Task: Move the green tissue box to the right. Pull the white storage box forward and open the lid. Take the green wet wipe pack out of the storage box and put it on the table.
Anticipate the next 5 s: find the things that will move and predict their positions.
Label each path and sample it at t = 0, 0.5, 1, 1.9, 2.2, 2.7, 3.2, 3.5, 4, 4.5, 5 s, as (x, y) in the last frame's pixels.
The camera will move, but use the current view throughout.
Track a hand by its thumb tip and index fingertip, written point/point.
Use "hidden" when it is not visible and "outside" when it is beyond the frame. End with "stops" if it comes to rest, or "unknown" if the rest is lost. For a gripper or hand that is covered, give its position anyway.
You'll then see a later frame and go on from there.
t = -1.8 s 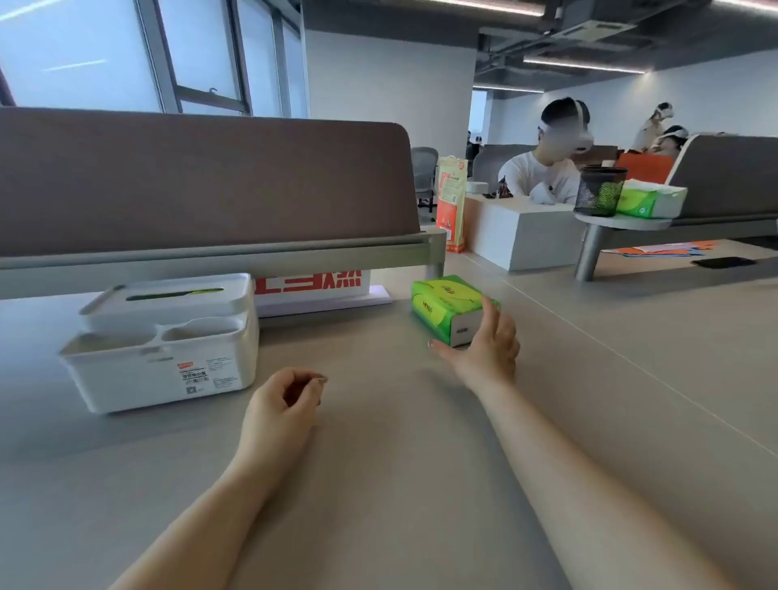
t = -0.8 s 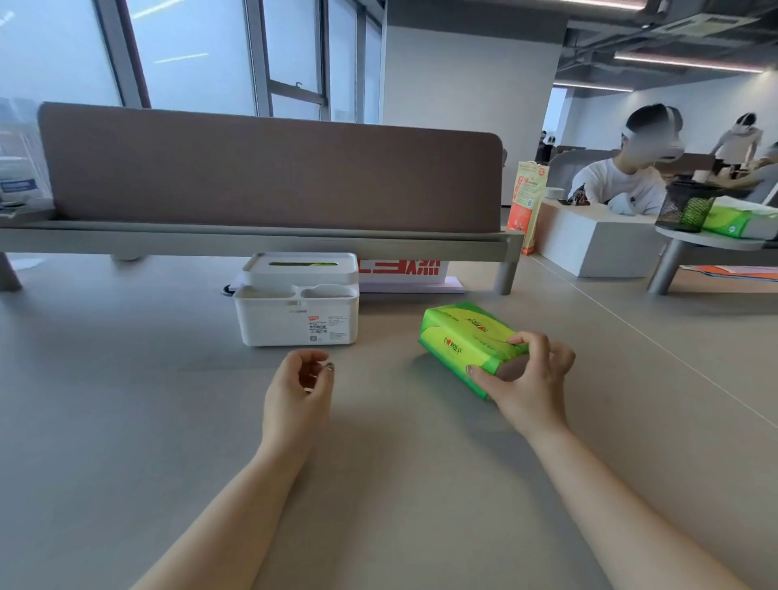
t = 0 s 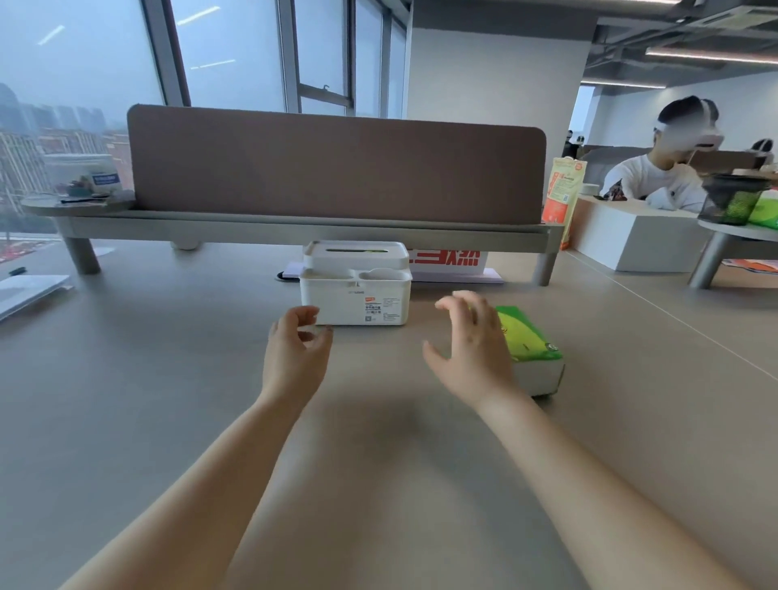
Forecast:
white storage box: (355, 297) (356, 295) (356, 313) (366, 349) (365, 347) (362, 340) (357, 340) (358, 341) (364, 346) (365, 344) (367, 339)
white slotted lid: (356, 257) (356, 258) (357, 270) (367, 296) (367, 295) (229, 279) (223, 340) (219, 342) (213, 337) stops
green wet wipe pack: hidden hidden hidden hidden hidden (356, 300) (356, 300) (356, 300) (356, 300) (356, 296) (426, 240)
left hand: (325, 324)/(315, 306) (328, 306)/(304, 289) (321, 335)/(304, 308) (309, 301)/(297, 331) (293, 312)/(291, 326) (170, 342)/(181, 352) (176, 372)/(169, 379) (193, 368)/(173, 374) (304, 309)/(301, 329) (290, 325)/(294, 333) (292, 329)/(292, 336)
right hand: (428, 344)/(441, 311) (383, 310)/(417, 291) (376, 340)/(388, 315) (434, 329)/(444, 328) (438, 304)/(441, 319) (415, 315)/(416, 319) (396, 322)/(399, 328) (398, 311)/(400, 318) (395, 295)/(387, 279) (398, 282)/(392, 280) (489, 254)/(479, 249)

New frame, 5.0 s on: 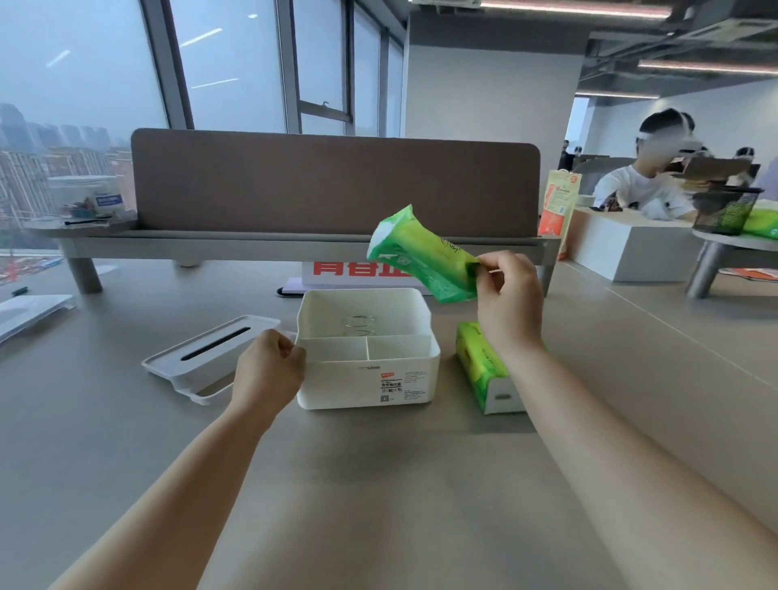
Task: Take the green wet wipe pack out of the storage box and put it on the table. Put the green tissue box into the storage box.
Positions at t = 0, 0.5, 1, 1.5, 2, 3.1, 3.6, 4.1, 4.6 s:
green tissue box: (486, 369) (486, 369) (486, 369) (501, 361) (512, 325) (379, 291) (390, 307) (367, 313) (370, 310)
white storage box: (367, 356) (388, 361) stops
white slotted lid: (209, 355) (209, 355) (209, 355) (209, 355) (209, 355) (209, 355) (209, 355) (234, 346) (238, 353)
green wet wipe pack: (424, 257) (577, 316) (595, 364) (614, 369) stops
left hand: (293, 348)/(293, 354) (344, 324)/(335, 320) (381, 333)/(377, 333) (394, 357)/(387, 348) (358, 362)/(354, 350) (363, 280)/(353, 265) (360, 317)/(350, 291) (271, 333)/(252, 319) (235, 365)/(230, 352)
right hand: (486, 270)/(477, 265) (641, 332)/(636, 331) (624, 391)/(623, 371) (470, 373)/(533, 330) (510, 305)/(535, 319) (398, 313)/(385, 271) (408, 308)/(385, 300) (392, 313)/(372, 312) (404, 311)/(381, 305)

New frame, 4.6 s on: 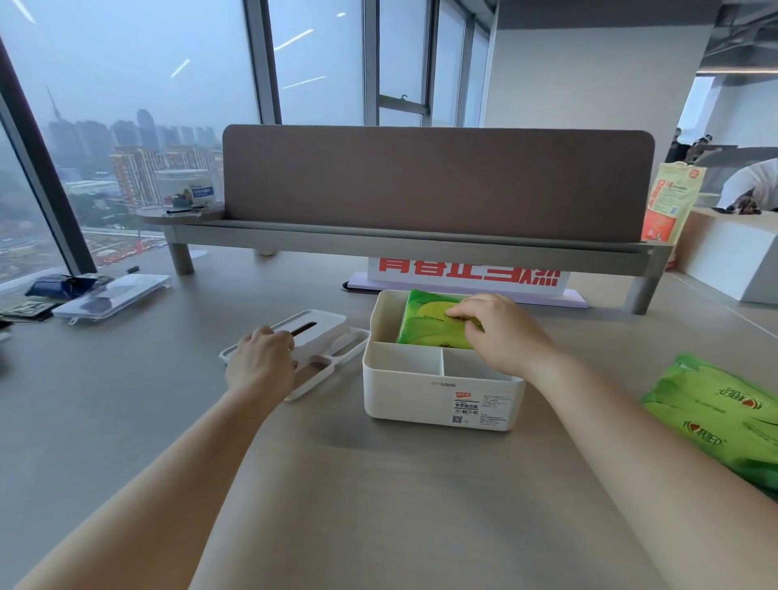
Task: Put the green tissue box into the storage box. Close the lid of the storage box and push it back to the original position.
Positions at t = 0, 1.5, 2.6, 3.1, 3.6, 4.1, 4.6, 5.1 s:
green tissue box: (434, 321) (451, 313) stops
white slotted lid: (300, 344) (422, 242) (448, 318) (445, 320) stops
left hand: (295, 357)/(292, 343) (391, 275)/(372, 248) (408, 327)/(416, 301) (403, 313)/(392, 283) (405, 319)/(394, 290) (420, 345)/(397, 297) (395, 293)/(394, 296) (390, 290)/(390, 290)
right hand: (471, 320)/(446, 311) (535, 296)/(516, 287) (506, 330)/(507, 318) (499, 331)/(504, 303) (499, 334)/(499, 310) (489, 345)/(499, 309) (498, 291)/(490, 295) (492, 294)/(488, 294)

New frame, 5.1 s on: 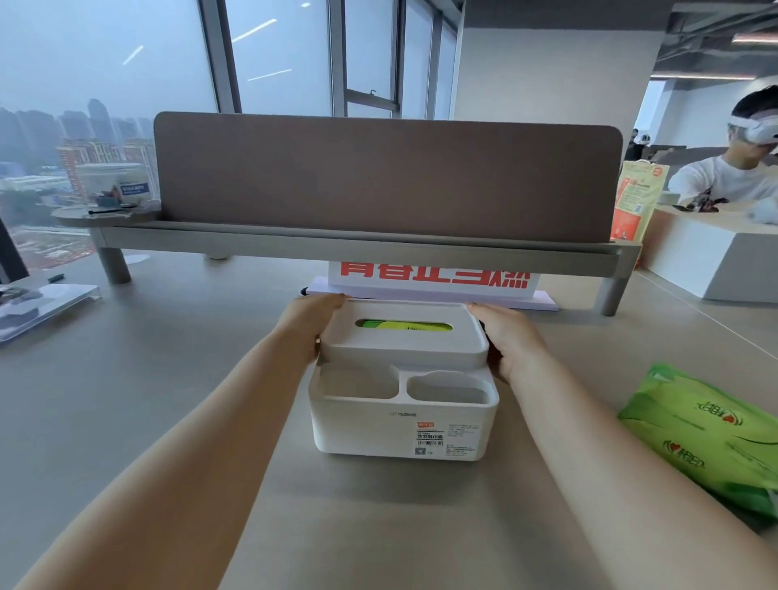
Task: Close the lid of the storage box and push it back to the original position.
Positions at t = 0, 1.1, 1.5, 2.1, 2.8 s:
green tissue box: (402, 325) (412, 306) (406, 275) (405, 271) (425, 279)
white storage box: (402, 408) (412, 375) (405, 333) (404, 327) (415, 334)
white slotted lid: (404, 338) (412, 318) (407, 286) (405, 282) (421, 288)
green wet wipe pack: (708, 435) (708, 435) (708, 435) (708, 435) (691, 432)
left hand: (346, 301)/(347, 300) (383, 389)/(368, 333) (382, 347)/(367, 309) (388, 333)/(346, 291) (606, 385)/(578, 366)
right hand: (458, 303)/(455, 303) (446, 385)/(456, 341) (433, 341)/(444, 304) (435, 343)/(455, 306) (722, 474)/(755, 456)

